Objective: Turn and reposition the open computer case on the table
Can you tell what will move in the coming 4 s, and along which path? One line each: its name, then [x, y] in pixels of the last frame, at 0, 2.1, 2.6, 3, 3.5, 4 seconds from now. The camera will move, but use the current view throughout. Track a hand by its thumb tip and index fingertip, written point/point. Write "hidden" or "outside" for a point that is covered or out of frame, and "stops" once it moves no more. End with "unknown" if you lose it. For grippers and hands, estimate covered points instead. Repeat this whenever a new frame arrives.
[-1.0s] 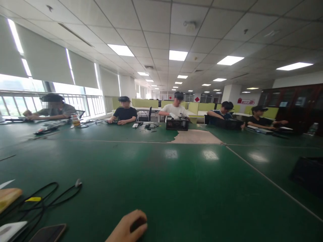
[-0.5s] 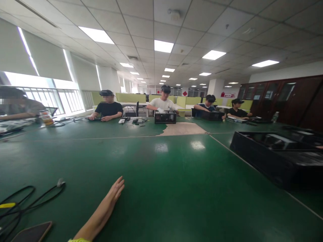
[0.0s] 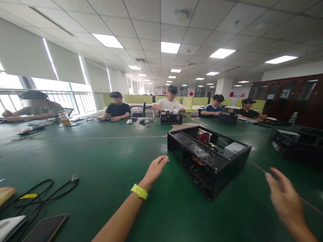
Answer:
open black computer case with black fan: [208, 159] [166, 174] [175, 170] [171, 162] [181, 121] [181, 121]
open black computer case with blue fan: [299, 145] [299, 145] [299, 145] [299, 145] [299, 145] [228, 158]
left hand: [168, 158]/[168, 157] [153, 166]/[146, 172] [166, 170]/[164, 169] unknown

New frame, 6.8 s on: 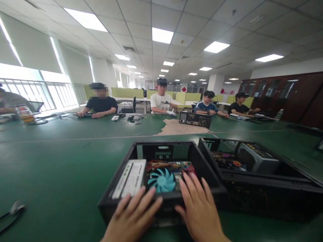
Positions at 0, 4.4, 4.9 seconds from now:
open black computer case with blue fan: [163, 182] hidden [208, 121]
right hand: [182, 207]/[177, 187] [159, 205]/[155, 186] unknown

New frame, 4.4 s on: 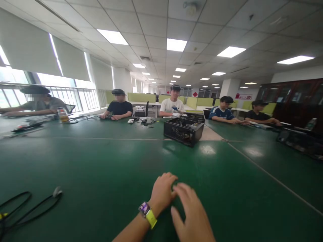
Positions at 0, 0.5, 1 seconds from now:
open black computer case with mesh panel: [302, 143] [302, 143] [189, 183]
left hand: [177, 185]/[178, 182] [138, 233]/outside [195, 211]/[192, 178]

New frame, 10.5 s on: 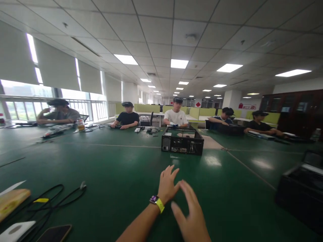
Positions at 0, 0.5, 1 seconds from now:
open black computer case with blue fan: [304, 192] [250, 186] [237, 174]
left hand: [179, 179]/[179, 168] [261, 216]/[243, 187] [237, 201]/[232, 195]
right hand: [184, 196]/[184, 180] outside/[310, 199] [249, 177]/[252, 185]

